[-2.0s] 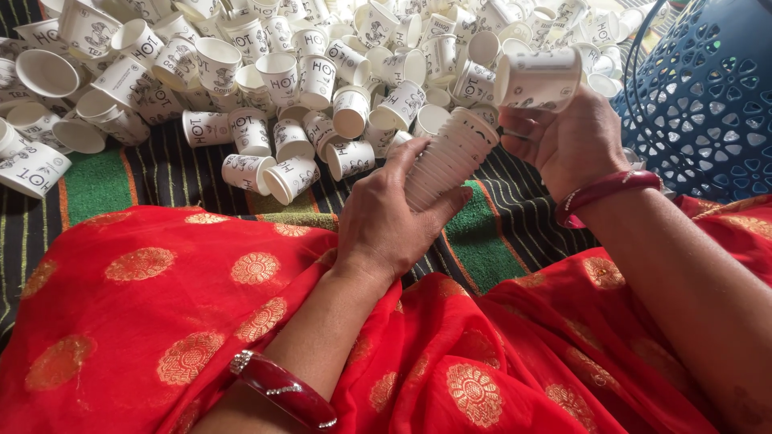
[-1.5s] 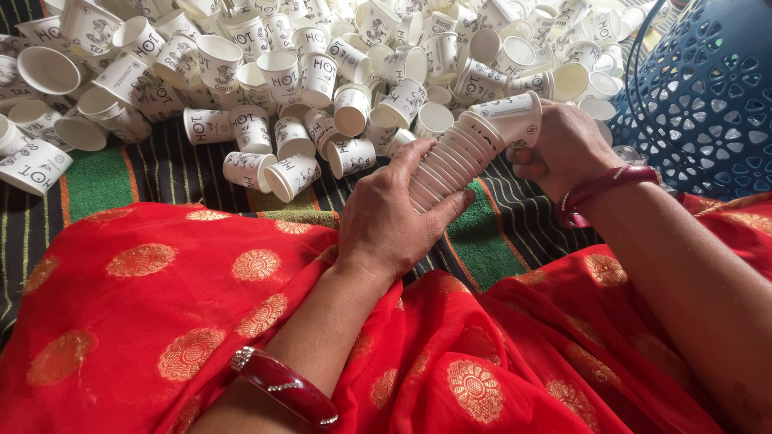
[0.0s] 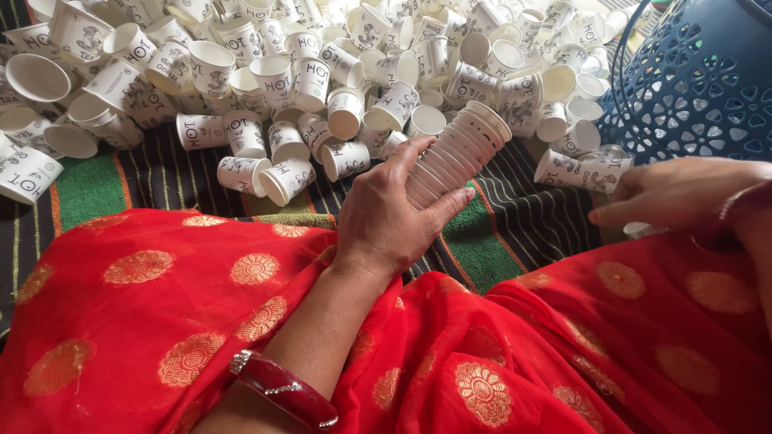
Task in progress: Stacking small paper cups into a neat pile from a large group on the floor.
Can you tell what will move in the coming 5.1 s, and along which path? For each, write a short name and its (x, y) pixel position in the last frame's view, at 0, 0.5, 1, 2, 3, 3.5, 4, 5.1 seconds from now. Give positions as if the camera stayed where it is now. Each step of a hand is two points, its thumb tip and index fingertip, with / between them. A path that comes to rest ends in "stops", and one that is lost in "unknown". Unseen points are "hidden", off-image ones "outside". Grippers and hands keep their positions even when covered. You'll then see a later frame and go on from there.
white printed paper cup: hidden hidden (524, 255) (532, 119) (520, 111) (493, 126) hidden hidden
left hand: (470, 193)/(428, 136) (470, 197)/(427, 139) (471, 201)/(428, 142) (465, 189)/(420, 118) (475, 200)/(437, 135) (477, 205)/(441, 137) (472, 195)/(433, 133) (472, 193)/(427, 133)
right hand: (593, 215)/(624, 206) (546, 286)/(549, 264) (506, 283)/(516, 269) (546, 106)/(556, 79) (539, 100)/(539, 73) (510, 117)/(493, 98) (539, 184)/(564, 170) (561, 279)/(580, 273)

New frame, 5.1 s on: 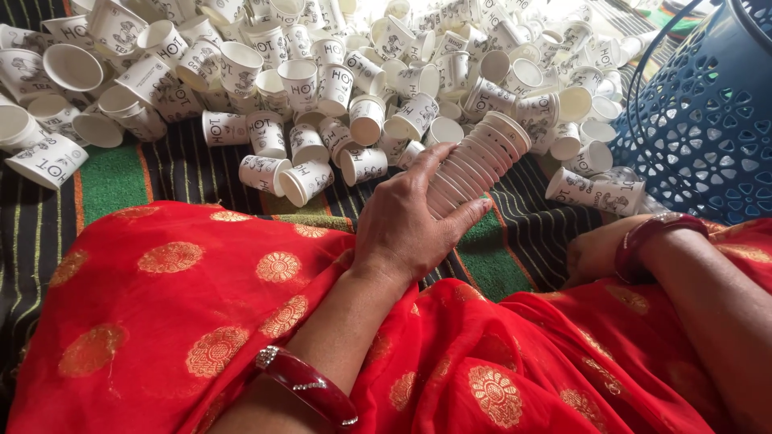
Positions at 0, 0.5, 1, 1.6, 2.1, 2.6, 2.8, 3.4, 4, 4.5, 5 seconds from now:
stack of nested paper cups: (475, 165) (480, 169) (475, 156) (469, 169) (478, 173) (478, 169) (477, 170) (480, 167) (481, 167) (484, 170) (491, 171)
white printed paper cup: hidden (519, 282) (481, 231) (549, 117) (525, 123) (504, 134) (503, 134) hidden hidden hidden hidden
white printed paper cup: (616, 197) (616, 197) (616, 197) hidden hidden hidden hidden (616, 197) (591, 133) (550, 101) (543, 99)
left hand: (490, 203)/(447, 141) (491, 208)/(452, 143) (486, 192)/(442, 124) (481, 203)/(445, 140) (492, 210)/(458, 142) (494, 209)/(454, 142) (493, 209)/(454, 143) (490, 205)/(456, 140) (488, 205)/(453, 141) (494, 209)/(459, 142) (501, 210)/(464, 145)
right hand: (569, 291)/(588, 286) (521, 295)/(491, 294) (492, 222)/(494, 191) (572, 116)/(585, 89) (546, 120)/(544, 104) (525, 139)/(518, 120) (521, 134)/(516, 118) (602, 174)/(636, 176) (604, 139)/(615, 119) (572, 92)/(588, 56) (565, 96)/(568, 63)

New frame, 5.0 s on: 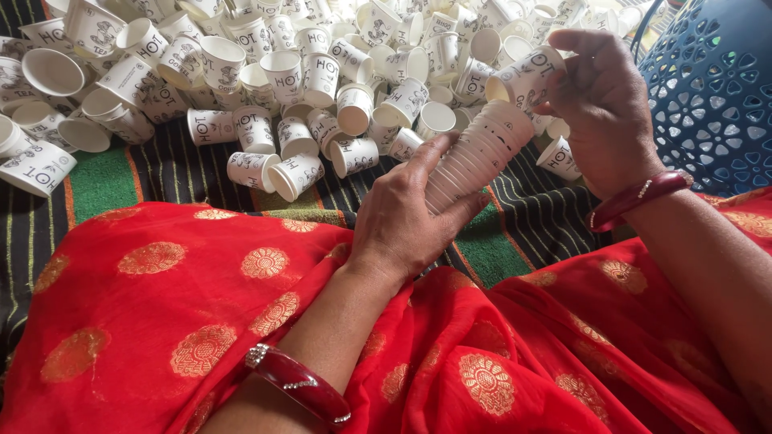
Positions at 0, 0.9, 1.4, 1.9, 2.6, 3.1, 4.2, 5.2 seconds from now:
stack of nested paper cups: (478, 158) (475, 153) (468, 145) (465, 147) (454, 143) (461, 153) (472, 151) (469, 140)
white printed paper cup: (558, 158) (558, 158) (551, 157) (535, 167) (533, 70) (534, 45) (521, 52) hidden
left hand: (488, 198)/(449, 133) (481, 194)/(445, 128) (477, 185)/(433, 122) (473, 186)/(428, 128) (469, 182)/(418, 134) (474, 190)/(425, 136) (482, 193)/(437, 133) (476, 180)/(428, 131)
right hand: (552, 76)/(554, 42) (549, 103)/(554, 96) (536, 176)/(566, 135) (527, 195)/(547, 149) (534, 94)/(542, 72) (536, 88)/(541, 53) (530, 88)/(522, 71) (608, 159)/(653, 162)

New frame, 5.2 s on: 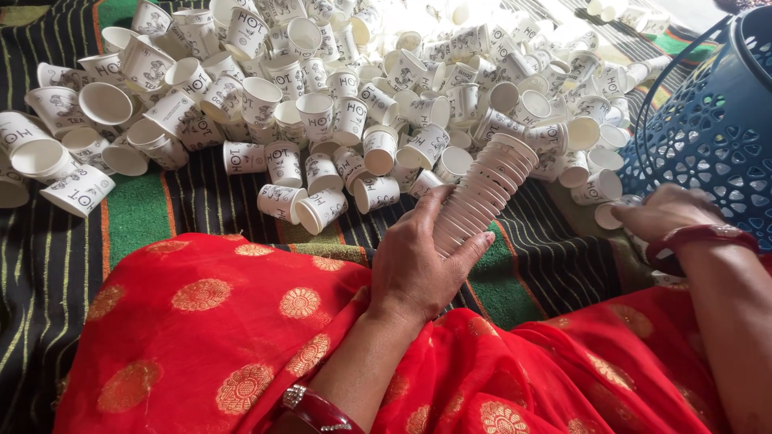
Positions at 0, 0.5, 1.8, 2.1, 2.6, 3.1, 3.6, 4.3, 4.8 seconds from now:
stack of nested paper cups: (484, 195) (480, 192) (491, 200) (491, 203) (500, 210) (486, 182) (459, 193) (466, 193) (467, 194)
white printed paper cup: hidden hidden (551, 149) (541, 154) (540, 177) hidden hidden hidden hidden
left hand: (489, 233)/(446, 183) (486, 233)/(442, 182) (496, 243)/(454, 189) (495, 248)/(458, 191) (499, 254)/(463, 195) (494, 225)/(459, 185) (459, 200)/(454, 175) (472, 210)/(461, 182) (472, 213)/(460, 186)
right hand: (612, 208)/(655, 213) (598, 249)/(632, 235) (571, 142)/(558, 130) (564, 140)/(547, 119) (561, 149)/(527, 141) (665, 266)/(675, 302) (682, 282)/(720, 290) (735, 313)/(760, 316) (707, 329)/(723, 331)

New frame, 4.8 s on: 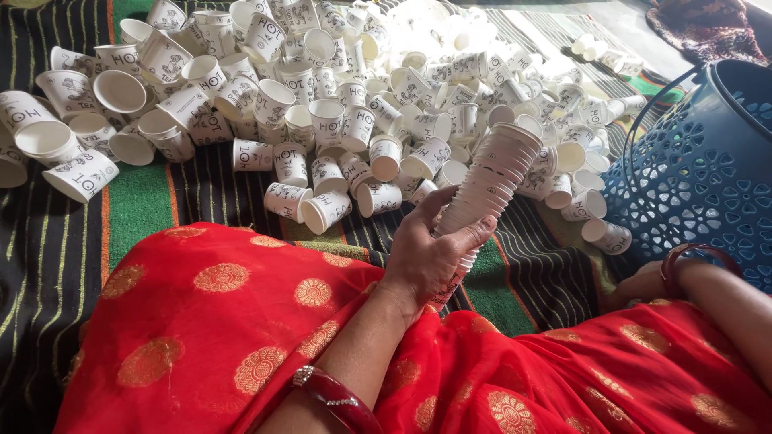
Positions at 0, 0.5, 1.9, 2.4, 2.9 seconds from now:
right hand: (687, 348)/(700, 350) (677, 314)/(681, 316) unknown

